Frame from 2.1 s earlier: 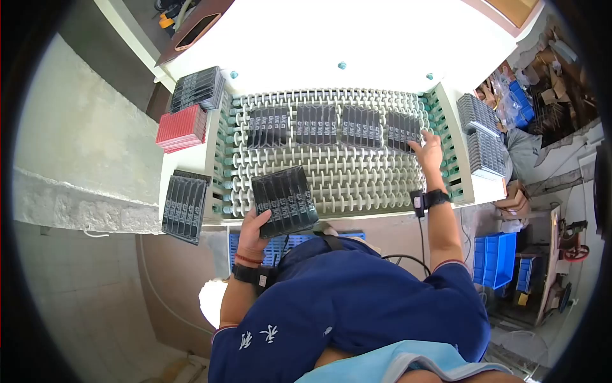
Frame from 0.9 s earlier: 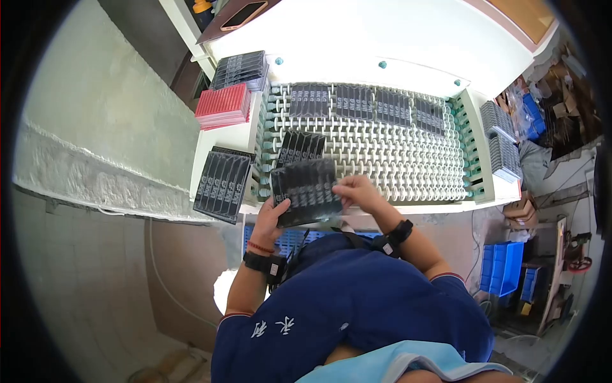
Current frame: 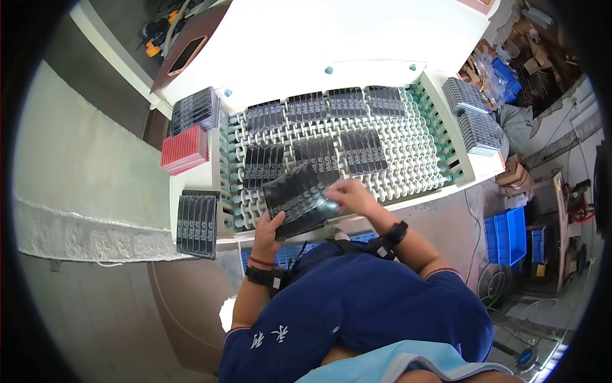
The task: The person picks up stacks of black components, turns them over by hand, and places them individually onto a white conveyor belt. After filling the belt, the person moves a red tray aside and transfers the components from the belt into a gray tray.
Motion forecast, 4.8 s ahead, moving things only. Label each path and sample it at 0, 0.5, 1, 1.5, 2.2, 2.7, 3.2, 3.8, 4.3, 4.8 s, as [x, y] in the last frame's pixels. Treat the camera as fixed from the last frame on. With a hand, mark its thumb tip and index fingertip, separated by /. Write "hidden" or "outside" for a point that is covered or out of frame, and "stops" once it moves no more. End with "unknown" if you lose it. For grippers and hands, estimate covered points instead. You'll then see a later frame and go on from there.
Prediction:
stack of black printed panels: [295, 204] [282, 217] [270, 232] [281, 230] [293, 212] hidden hidden hidden hidden hidden
black printed panel: [264, 165] [264, 165] [257, 153] [259, 130] stops
black printed panel: [304, 194] [404, 139] [386, 100] stops
black printed panel: hidden hidden hidden [266, 195] [266, 195] [266, 195] [266, 195] [317, 158] [318, 152] [272, 161]
black printed panel: hidden hidden hidden hidden hidden [267, 193] [258, 169] stops
black printed panel: hidden hidden hidden hidden hidden hidden [344, 161] [353, 153] [345, 139] [345, 139]
black printed panel: hidden hidden hidden hidden hidden [308, 198] [377, 167] [404, 153] [405, 140] [363, 163]
left hand: [281, 212]/[284, 201] [262, 228]/[270, 216] [255, 244]/[259, 232] [256, 215]/[268, 215] [266, 201]/[270, 200] [257, 193]/[260, 193] [308, 202]/[301, 180] [329, 199]/[324, 176] [322, 189]/[321, 170] [303, 211]/[298, 187]
right hand: [327, 195]/[328, 196] [405, 143]/[411, 136] [269, 176]/[262, 159] [309, 185]/[307, 198] [318, 199]/[319, 203] [325, 181]/[326, 185] [402, 150]/[402, 159] [352, 179]/[358, 156] [390, 158]/[400, 146] [368, 166]/[371, 152]

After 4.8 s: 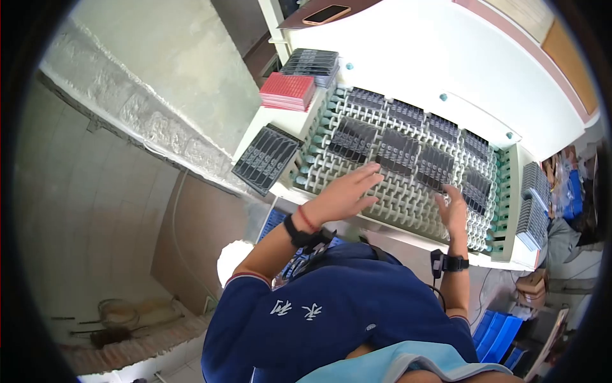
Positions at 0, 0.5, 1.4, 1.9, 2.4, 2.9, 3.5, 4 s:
stack of black printed panels: [266, 159] [267, 159] [324, 161] [339, 195] [316, 207] [329, 192] [341, 195] [353, 195]
black printed panel: hidden hidden hidden hidden [375, 162] [367, 108] stops
black printed panel: hidden hidden hidden hidden hidden [333, 189] [409, 122] [409, 122]
black printed panel: hidden hidden hidden hidden hidden hidden [438, 175] [443, 133]
left hand: [374, 200]/[382, 177] [239, 172]/[231, 167] [287, 207]/[276, 187] [325, 199]/[337, 193] [299, 214]/[311, 208] [315, 197]/[320, 193] [326, 197]/[332, 192] [334, 194]/[347, 191]
right hand: [437, 197]/[445, 187] [281, 177]/[288, 179] [344, 168]/[341, 174] [362, 208]/[359, 211] [388, 176]/[387, 183] [360, 200]/[361, 205] [451, 190]/[455, 189] [478, 195]/[475, 196]

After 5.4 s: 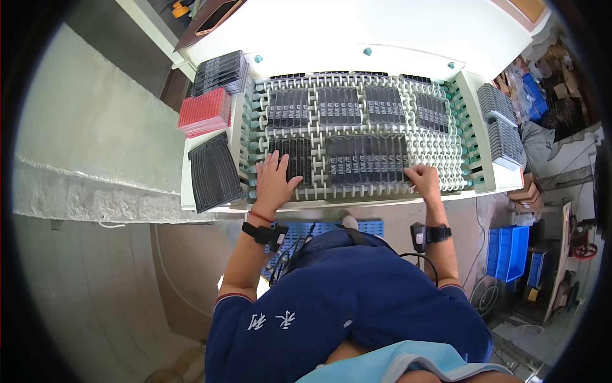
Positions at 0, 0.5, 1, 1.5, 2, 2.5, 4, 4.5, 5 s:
stack of black printed panels: hidden hidden hidden hidden hidden hidden [216, 80] [218, 84] [294, 119]
black ribbed panel: [290, 161] [290, 139] stops
black printed panel: [348, 160] [349, 150] [342, 132] stops
black printed panel: [382, 159] [399, 151] [379, 86] stops
black printed panel: hidden hidden [410, 142] [440, 146] [421, 91] stops
black printed panel: hidden hidden hidden [450, 149] [338, 176] [285, 191] [287, 105] stops
left hand: [299, 178]/[285, 155] [334, 186]/[329, 161] [340, 185]/[335, 160] [344, 179]/[345, 155] [301, 213]/[299, 192] [200, 224]/[195, 216] [209, 244]/[201, 238] [214, 244]/[211, 237] [259, 232]/[263, 215]
right hand: [406, 169]/[408, 174] [360, 168]/[376, 158] [432, 147]/[429, 151] [468, 154]/[466, 158] [362, 177]/[363, 182] [296, 179]/[302, 184] [228, 67]/[239, 60] [230, 74]/[239, 74] [313, 109]/[308, 113]

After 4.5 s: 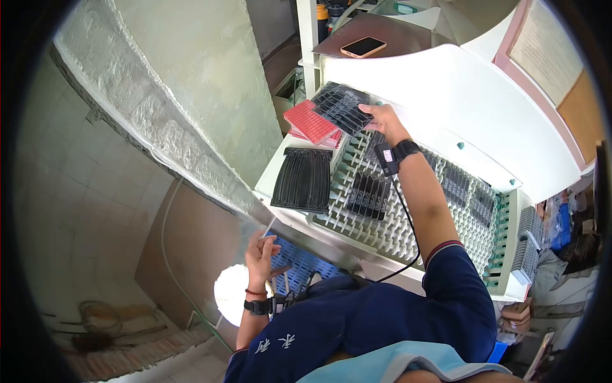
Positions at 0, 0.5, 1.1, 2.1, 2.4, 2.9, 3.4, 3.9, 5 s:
stack of black printed panels: [343, 107] [392, 173] [373, 236] [379, 237] [387, 235] [381, 237] [358, 243] [347, 240] [378, 237]
black printed panel: hidden hidden [385, 239] [430, 181] stops
black printed panel: hidden hidden hidden [457, 206] [469, 191] stops
black printed panel: hidden hidden hidden hidden [442, 235] [489, 214] [493, 200] stops
black printed panel: hidden hidden hidden hidden hidden hidden [421, 215] [411, 171] [411, 171]
left hand: [270, 239]/[267, 231] [326, 251]/[333, 238] [357, 235]/[367, 227] [365, 239]/[370, 228] [377, 233]/[379, 223] [368, 239]/[371, 228] [338, 242]/[351, 233] [333, 241]/[338, 232] [363, 235]/[366, 227]
right hand: [360, 106]/[363, 109] [412, 174]/[404, 175] [401, 244]/[401, 245] [462, 217]/[466, 215] [411, 244]/[408, 244] [486, 223]/[495, 220] [410, 224]/[408, 230] [385, 224]/[383, 229] [406, 246]/[404, 247]

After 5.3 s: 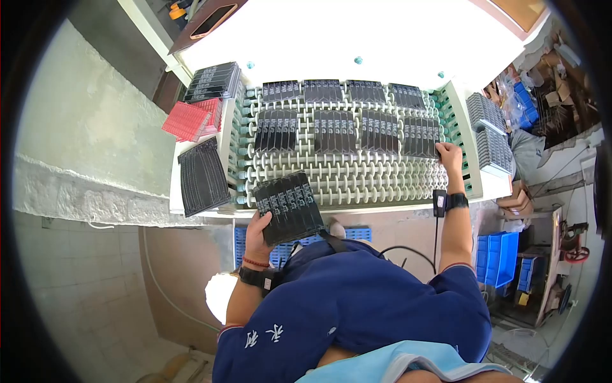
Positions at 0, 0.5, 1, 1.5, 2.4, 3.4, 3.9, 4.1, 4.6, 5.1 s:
stack of black printed panels: [289, 208] [287, 212] [262, 246] [281, 217] [283, 222] [263, 244] [289, 217] [287, 218] [279, 221] [282, 229]
black printed panel: [422, 137] [405, 131] [405, 131] [405, 131] [405, 131] [405, 131] [405, 131] [405, 131] [405, 131] hidden
black printed panel: hidden [269, 222] [239, 195] [255, 138] stops
black printed panel: hidden hidden hidden [316, 173] [319, 107] stops
black printed panel: hidden hidden hidden hidden [420, 156] [406, 109] stops
black printed panel: hidden hidden hidden hidden hidden [284, 195] [325, 178] [325, 178] [325, 178] [327, 168]
black printed panel: hidden hidden hidden hidden hidden hidden [286, 226] [337, 199] [380, 134] [380, 134]
black printed panel: hidden hidden hidden hidden hidden hidden hidden hidden [425, 181] [406, 200]
left hand: [269, 213]/[276, 201] [271, 219]/[272, 209] [241, 255]/[251, 238] [265, 225]/[268, 214] [265, 229]/[270, 217] [244, 252]/[252, 237] [274, 222]/[278, 209] [274, 220]/[279, 208] [262, 224]/[269, 211] [259, 240]/[271, 220]
right hand: [437, 144]/[438, 145] [311, 205]/[318, 210] [295, 169]/[299, 175] [336, 181]/[344, 174] [427, 160]/[431, 159] [310, 186]/[311, 190] [323, 215]/[324, 214] [368, 197]/[367, 201] [443, 179]/[446, 179] [342, 188]/[336, 171]

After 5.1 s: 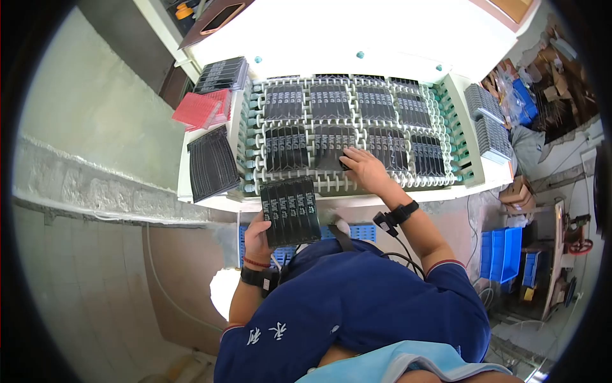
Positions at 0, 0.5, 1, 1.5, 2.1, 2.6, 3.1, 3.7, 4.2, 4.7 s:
stack of black printed panels: [291, 211] [290, 204] [285, 207] [274, 218] [300, 197] [299, 201] [305, 202] [301, 202] [302, 200] [278, 210]
black printed panel: [335, 147] [340, 106] stops
black printed panel: hidden hidden [298, 190] [279, 176] [298, 147] stops
black printed panel: hidden hidden hidden hidden hidden [381, 161] [391, 142] stops
black panel with white streak: hidden hidden [274, 208] [265, 219] [299, 193] [400, 162] [432, 150] stops
black printed panel: hidden hidden hidden hidden hidden hidden hidden hidden [306, 198] [347, 163]
left hand: [268, 222]/[280, 202] [273, 212]/[275, 198] [266, 211]/[273, 198] [253, 226]/[263, 211] [284, 201]/[289, 189] [278, 202]/[290, 191] [286, 204]/[296, 192] [285, 206]/[290, 193] [285, 203]/[290, 190] [254, 215]/[266, 204]
right hand: [348, 174]/[343, 157] [322, 196]/[324, 198] [329, 194]/[335, 201] [308, 187]/[312, 192] [333, 197]/[334, 196] [421, 169]/[422, 171] [399, 177]/[408, 160] [361, 179]/[368, 167] [327, 204]/[330, 209] [366, 174]/[366, 181]

